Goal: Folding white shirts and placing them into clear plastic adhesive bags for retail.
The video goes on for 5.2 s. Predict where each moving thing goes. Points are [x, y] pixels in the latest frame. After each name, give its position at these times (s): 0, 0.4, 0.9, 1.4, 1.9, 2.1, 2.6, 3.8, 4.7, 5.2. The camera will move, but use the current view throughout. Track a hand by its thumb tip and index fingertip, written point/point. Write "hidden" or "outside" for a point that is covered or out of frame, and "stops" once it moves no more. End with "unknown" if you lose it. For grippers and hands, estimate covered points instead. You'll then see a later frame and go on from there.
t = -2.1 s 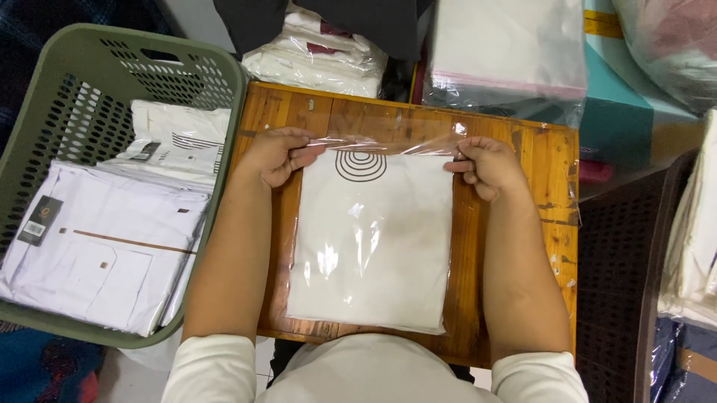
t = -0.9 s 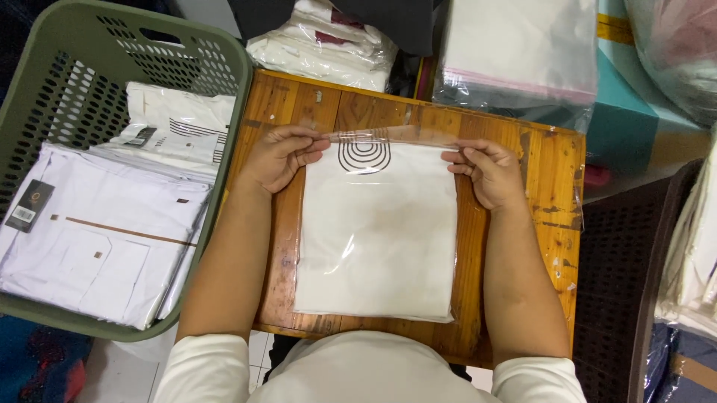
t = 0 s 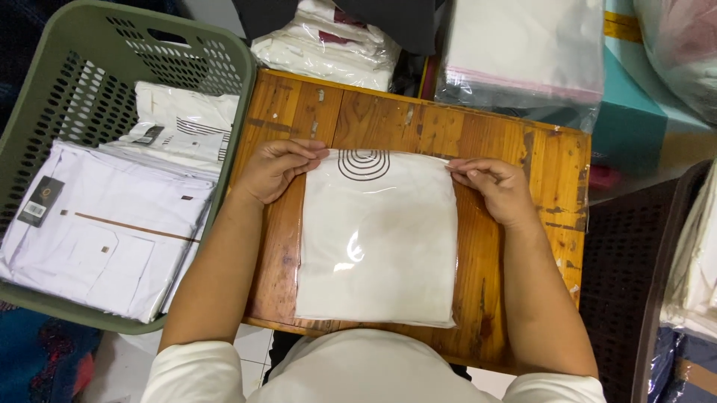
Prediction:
white striped shirt in clear bag: [379, 236] [380, 242] [381, 243] [379, 243] [379, 242] [377, 245] [375, 246] [376, 247] [376, 246] [377, 254]
left hand: [307, 159]/[313, 154] [307, 176]/[310, 172] [307, 194]/[312, 187] [306, 189]/[314, 188] [357, 176]/[368, 142] [359, 193]/[365, 163] [360, 196]/[364, 164] [385, 202]/[373, 167] [385, 205]/[370, 167] [370, 197]/[364, 162]
right hand: [468, 171]/[461, 167] [464, 183]/[458, 181] [460, 186]/[452, 184] [459, 186]/[450, 186] [455, 159]/[443, 137] [400, 189]/[401, 158] [392, 195]/[399, 160] [392, 198]/[414, 172] [393, 202]/[413, 176] [421, 197]/[434, 174]

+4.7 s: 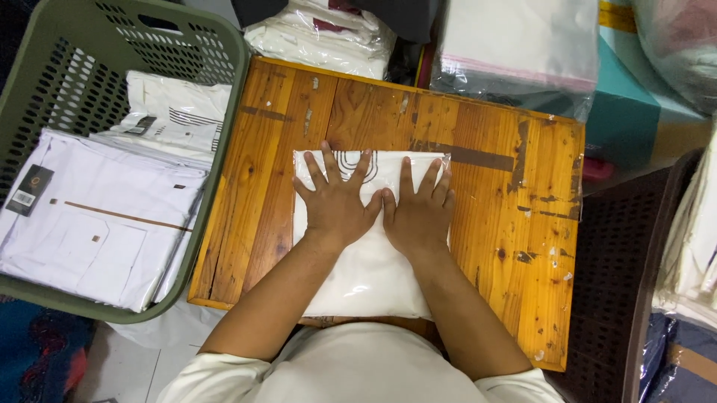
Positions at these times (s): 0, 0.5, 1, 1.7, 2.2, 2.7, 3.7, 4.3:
white striped shirt in clear bag: [371, 233] [373, 242] [372, 240] [368, 247] [365, 240] [346, 192] [331, 218] [154, 150]
left hand: [380, 192]/[365, 154] [365, 184]/[359, 149] [384, 191]/[377, 163] [360, 165]/[357, 137] [346, 166]/[344, 151] [343, 252]/[351, 241] [289, 241]/[280, 235] [214, 189]/[222, 190]
right hand: [388, 190]/[408, 164] [416, 183]/[429, 162] [388, 190]/[392, 166] [393, 194]/[409, 162] [356, 251]/[360, 226] [504, 198]/[430, 173] [399, 214]/[416, 201] [293, 113]/[301, 88]

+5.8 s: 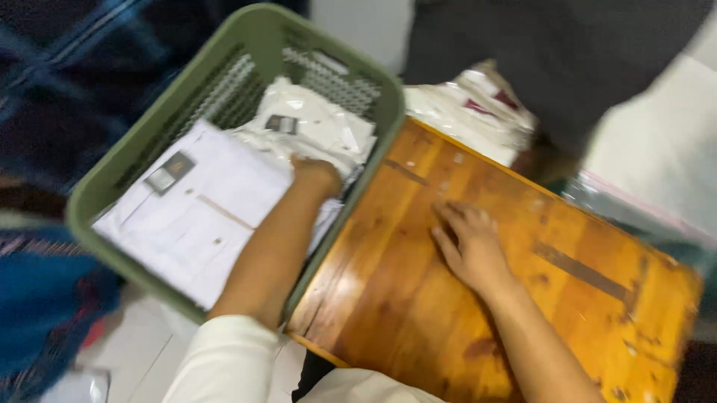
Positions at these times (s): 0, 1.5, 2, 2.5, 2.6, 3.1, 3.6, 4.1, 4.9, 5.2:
folded white striped shirt: hidden outside [695, 369] [553, 324] [549, 324] [513, 308] [532, 319] [525, 324] [522, 315] [519, 311]
clear plastic bag marked 3L: hidden outside [695, 369] [553, 324] [549, 324] [513, 308] [532, 319] [525, 324] [522, 315] [519, 311]
left hand: [338, 179]/[329, 171] outside [605, 288]/[609, 289] [484, 319]/[474, 306] [476, 337]/[466, 326] [446, 323]/[428, 327] [471, 285]/[453, 258] [446, 278]/[424, 275] [444, 294]/[429, 282] [437, 286]/[430, 287]
right hand: [435, 230]/[437, 210] outside outside/[610, 379] [619, 383]/[643, 387] [631, 384]/[683, 387] [646, 364]/[654, 358] [635, 358]/[641, 350] [631, 391]/[613, 381] [603, 356]/[612, 344] [602, 356]/[614, 343]

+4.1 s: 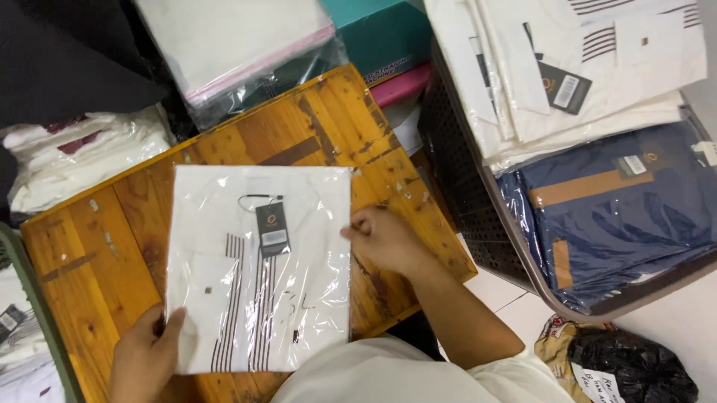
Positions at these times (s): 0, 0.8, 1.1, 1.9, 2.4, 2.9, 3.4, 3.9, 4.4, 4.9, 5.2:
folded white striped shirt: [260, 266] [260, 258] [260, 256] [250, 248] [253, 248] [238, 239] [202, 276] [218, 282] [216, 270] stops
clear plastic bag marked 3L: [260, 266] [260, 258] [260, 256] [250, 248] [253, 248] [238, 239] [202, 276] [218, 282] [216, 270] stops
left hand: [178, 310]/[180, 317] [189, 321]/[186, 318] [186, 319]/[187, 322] [305, 331]/[272, 283] [317, 341]/[264, 282] [248, 319]/[253, 296] [176, 344]/[184, 323] [191, 352]/[167, 353] [230, 323]/[174, 303] [248, 316]/[205, 290] [242, 314]/[199, 290]
right hand: [343, 230]/[349, 225] [334, 214]/[336, 196] [342, 210]/[338, 192] [304, 264]/[302, 223] [312, 299]/[309, 272] [378, 218]/[362, 198] [269, 292]/[270, 246] [292, 240]/[291, 222] [305, 256]/[314, 223] [313, 243]/[316, 236] [316, 266]/[316, 237]

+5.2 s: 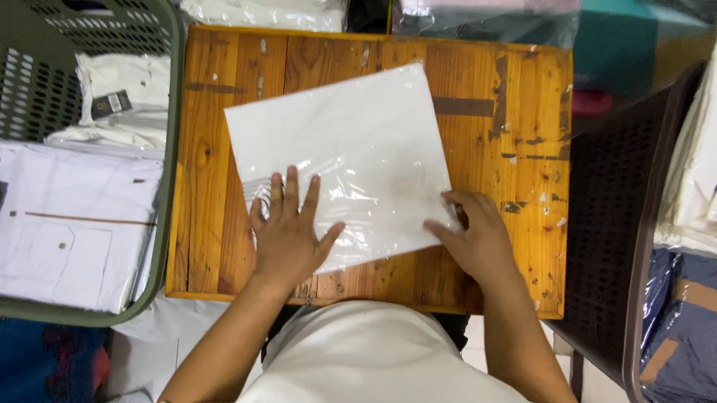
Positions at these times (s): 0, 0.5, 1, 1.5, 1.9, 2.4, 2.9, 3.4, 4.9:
folded white striped shirt: [341, 168] [337, 161] [339, 162] [334, 163] [337, 165] [338, 166] [338, 170] [341, 176] [439, 159]
clear plastic bag marked 3L: [341, 168] [337, 163] [340, 163] [339, 166] [344, 166] [342, 167] [346, 171] [347, 175] [234, 178]
left hand: [343, 224]/[314, 180] [327, 217]/[304, 169] [330, 220]/[308, 171] [329, 221]/[309, 173] [328, 221]/[310, 173] [329, 221]/[310, 173] [237, 179]/[220, 167] [241, 184]/[240, 171] [76, 227]/[75, 225]
right hand: [430, 224]/[446, 198] [470, 217]/[473, 224] [439, 189]/[446, 197] [419, 151]/[446, 137] [462, 131]/[467, 139] [438, 150]/[431, 140] [428, 158]/[436, 159] [405, 164]/[427, 156] [374, 193]/[412, 123]

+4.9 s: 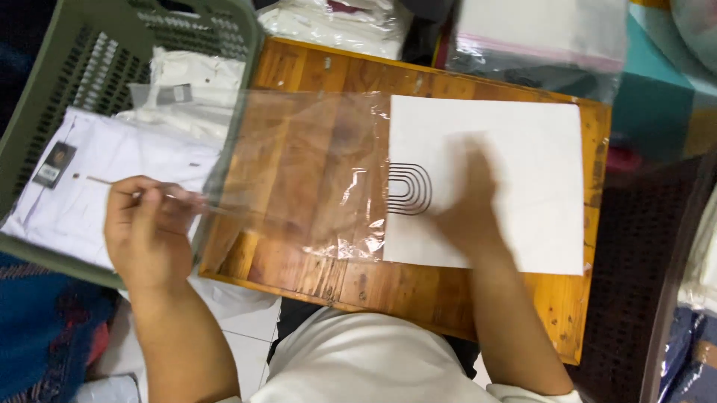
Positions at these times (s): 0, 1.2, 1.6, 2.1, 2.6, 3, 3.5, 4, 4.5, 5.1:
folded white striped shirt: [485, 182] hidden hidden [287, 206] [287, 206] [287, 206] [479, 185] [442, 195] [439, 190] [432, 188]
clear plastic bag marked 3L: [286, 174] [69, 347] [145, 270] [174, 252] [150, 257] hidden hidden hidden hidden hidden
left hand: [157, 191]/[154, 190] outside [163, 284]/[152, 270] [220, 277]/[219, 272] [204, 263]/[207, 259] [96, 348]/[86, 361] [391, 202]/[378, 167] [369, 196]/[356, 157] [348, 164]/[344, 141] [343, 163]/[338, 140]
right hand: [413, 207]/[461, 147] [127, 361]/[101, 357] [191, 287]/[200, 277] [210, 314]/[215, 289] [183, 340]/[174, 311] [283, 315]/[274, 294] [460, 252]/[483, 217] [515, 147]/[525, 123] [538, 71]/[564, 41] [523, 71]/[543, 37]

